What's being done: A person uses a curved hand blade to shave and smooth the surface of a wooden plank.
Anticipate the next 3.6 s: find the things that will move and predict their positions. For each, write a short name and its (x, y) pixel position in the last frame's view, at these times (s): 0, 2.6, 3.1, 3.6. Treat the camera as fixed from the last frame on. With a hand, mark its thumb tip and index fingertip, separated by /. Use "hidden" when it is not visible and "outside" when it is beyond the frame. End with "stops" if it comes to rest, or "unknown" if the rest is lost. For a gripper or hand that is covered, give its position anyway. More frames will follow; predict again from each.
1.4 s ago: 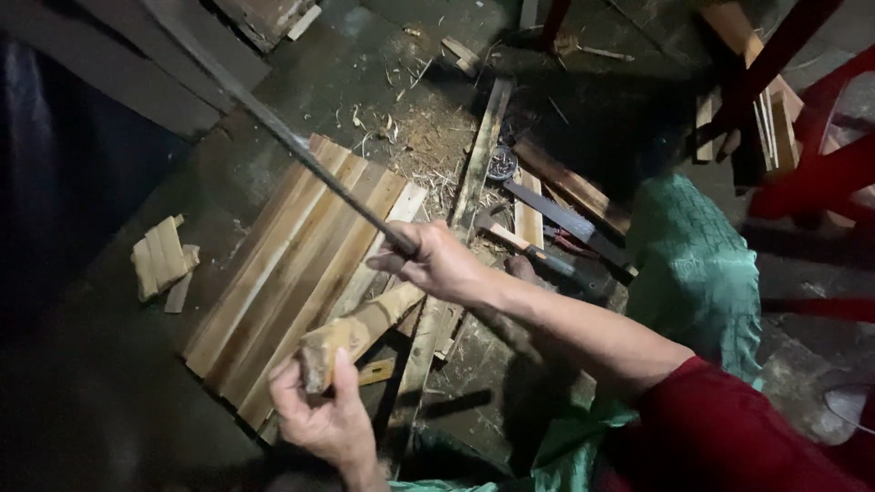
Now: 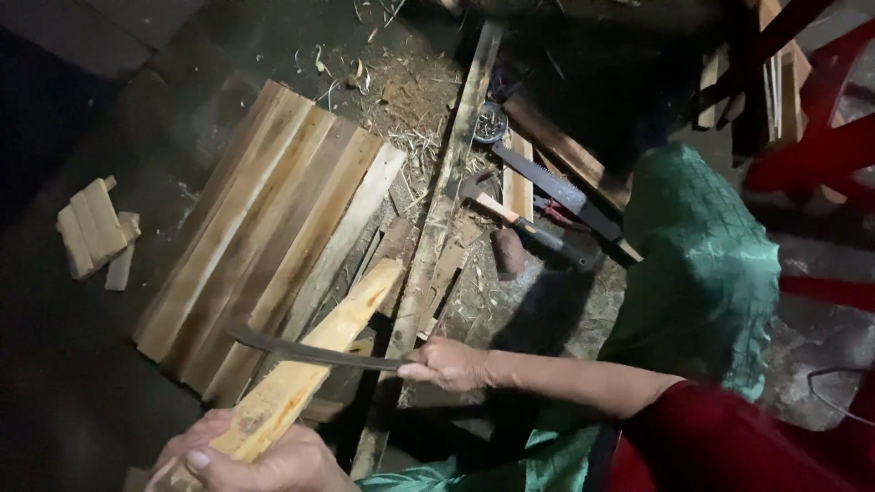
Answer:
long yellow and brown wooden plank: (308, 362) hidden hidden (323, 348)
curved hand blade: (335, 358) (374, 312) (358, 339) (383, 310)
right hand: (403, 369)/(423, 378) (417, 336)/(437, 344) (408, 365)/(435, 370) (421, 355)/(431, 331)

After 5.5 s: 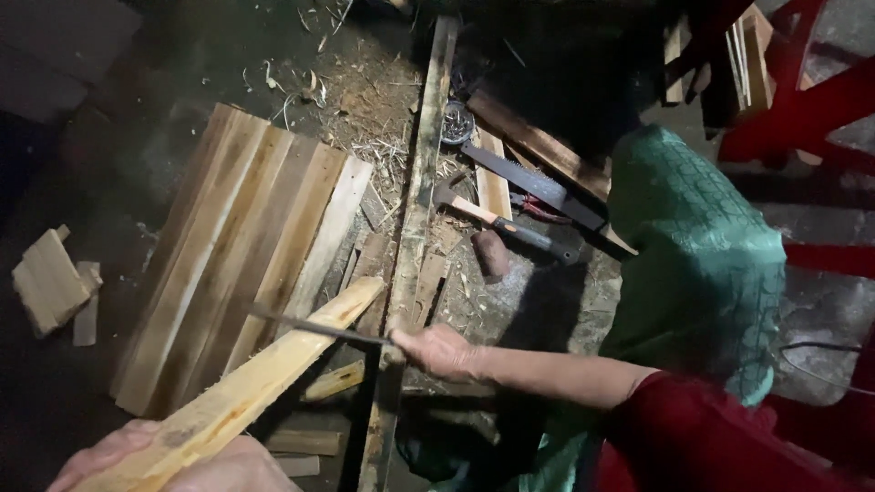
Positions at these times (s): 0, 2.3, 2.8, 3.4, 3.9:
long yellow and brown wooden plank: hidden (258, 395) (263, 391) (295, 414) outside
curved hand blade: (332, 331) (496, 167) (495, 192) stops
right hand: (415, 364)/(400, 349) (519, 218)/(513, 196) (450, 240)/(447, 236) (352, 316)/(353, 317) (411, 288)/(418, 298)

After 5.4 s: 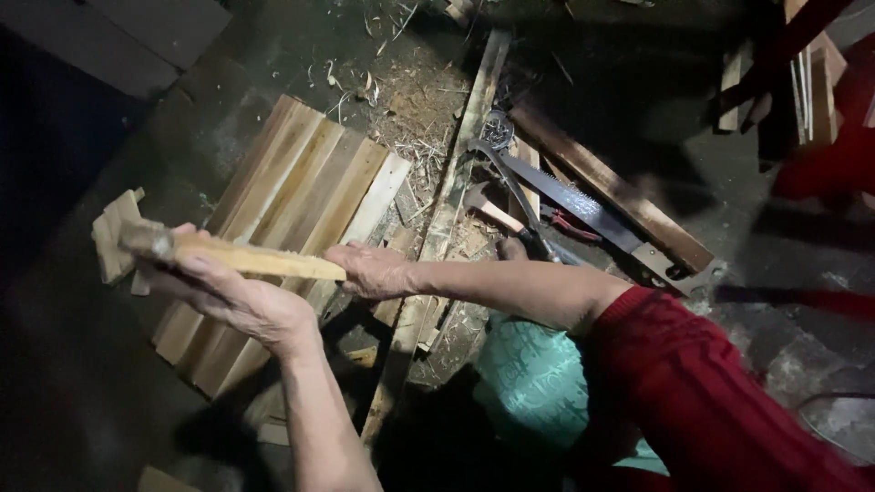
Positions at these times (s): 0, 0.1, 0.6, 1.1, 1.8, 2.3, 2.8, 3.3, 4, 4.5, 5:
long yellow and brown wooden plank: (253, 261) (274, 245) (286, 198) (298, 185) (260, 240) (260, 268) (246, 301) (259, 289) (235, 321) (225, 357) (230, 358)
left hand: (192, 268)/(142, 245) (243, 281)/(195, 270) (449, 328)/(413, 289) (427, 314)/(408, 272) (233, 241)/(222, 212) (219, 289)/(211, 246) (254, 315)/(230, 278) (282, 297)/(259, 268) (208, 356)/(196, 309) (173, 408)/(187, 366) (173, 404)/(163, 373)
right hand: (347, 278)/(332, 274) (347, 277)/(335, 266) (344, 258)/(348, 244) (348, 243)/(349, 229) (333, 274)/(313, 235) (421, 259)/(417, 259) (356, 271)/(349, 266) (346, 276)/(351, 269) (408, 283)/(414, 288) (374, 301)/(348, 270) (368, 297)/(371, 284)

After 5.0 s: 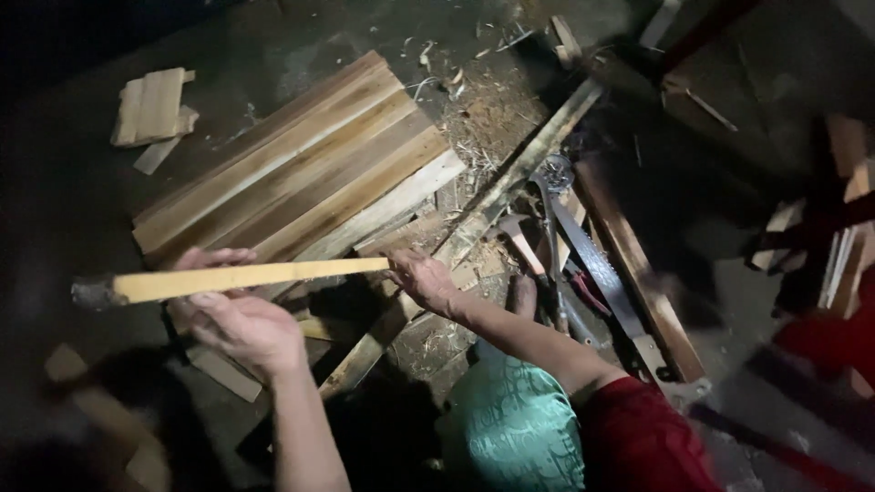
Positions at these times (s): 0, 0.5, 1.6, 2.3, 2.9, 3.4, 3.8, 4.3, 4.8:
long yellow and brown wooden plank: (260, 275) (313, 277) (309, 290) (311, 283) (325, 272) (309, 281) (306, 281) (300, 274) (286, 277)
small sanding block: (522, 297) (522, 297) (522, 297) (498, 288) (425, 202) (357, 246) (306, 257) (365, 244) (336, 247)
left hand: (190, 295)/(187, 260) (208, 276)/(194, 269) (216, 289)/(191, 289) (222, 269)/(209, 277) (246, 258)/(188, 240) (175, 308)/(169, 270) (161, 298)/(171, 280) (140, 293)/(160, 278) (124, 300)/(145, 281)
right hand: (386, 275)/(394, 264) (568, 321)/(570, 317) (507, 306)/(509, 270) (497, 278)/(507, 269) (436, 195)/(434, 194) (362, 262)/(363, 263) (310, 276)/(320, 294) (355, 264)/(356, 270) (324, 274)/(321, 287)

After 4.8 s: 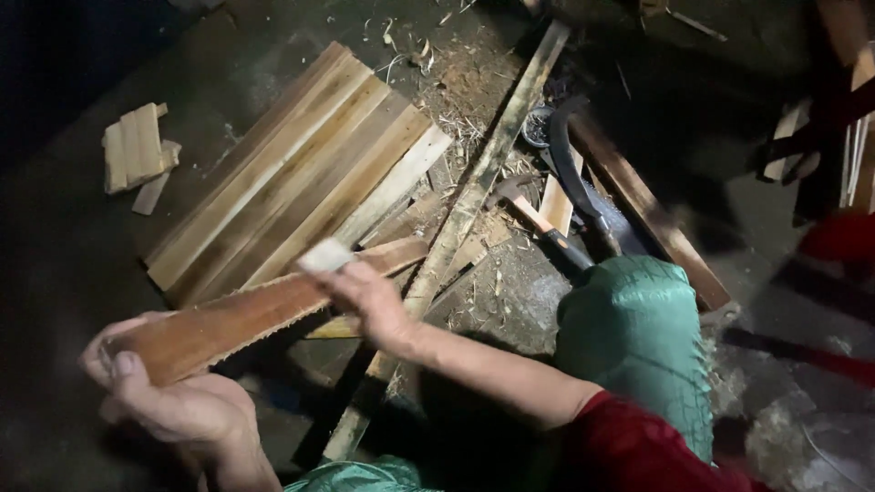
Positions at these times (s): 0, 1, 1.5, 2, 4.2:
long yellow and brown wooden plank: (280, 302) (290, 290) (278, 290) (274, 296) (295, 278)
small sanding block: (327, 258) (411, 234) (306, 266) (340, 259) (390, 225)
left hand: (121, 364)/(141, 337) (114, 363)/(128, 334) (106, 356)/(127, 329) (96, 364)/(126, 337) (138, 351)/(139, 332)
right hand: (322, 287)/(323, 300) (408, 246)/(398, 243) (337, 295)/(314, 275) (356, 277)/(349, 265) (389, 234)/(379, 229)

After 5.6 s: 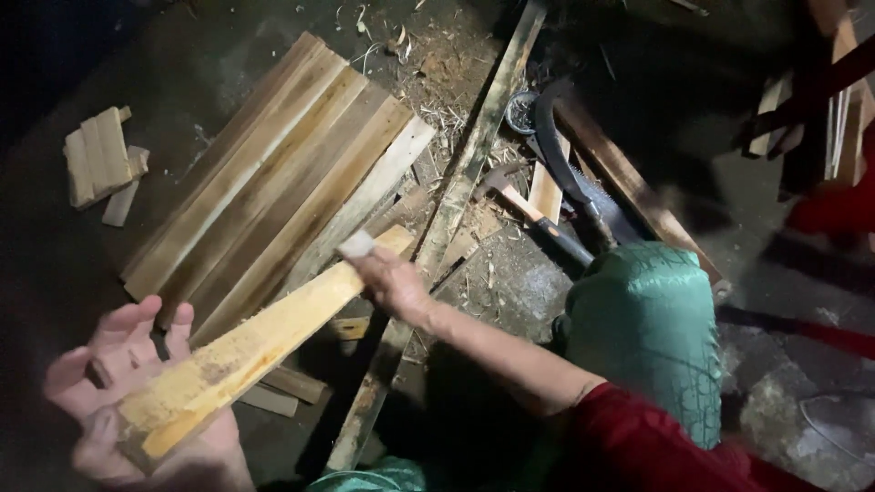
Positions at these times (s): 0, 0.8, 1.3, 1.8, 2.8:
long yellow and brown wooden plank: (284, 325) (306, 307) (304, 305) (287, 321) (313, 339)
small sanding block: (357, 247) (256, 324) (280, 328) (360, 255) (397, 244)
left hand: (101, 411)/(90, 349) (126, 415)/(80, 332) (88, 415)/(98, 349) (99, 412)/(126, 371) (166, 412)/(208, 366)
right hand: (354, 262)/(350, 268) (293, 392)/(244, 363) (298, 345)/(261, 339) (366, 266)/(361, 258) (401, 286)/(376, 248)

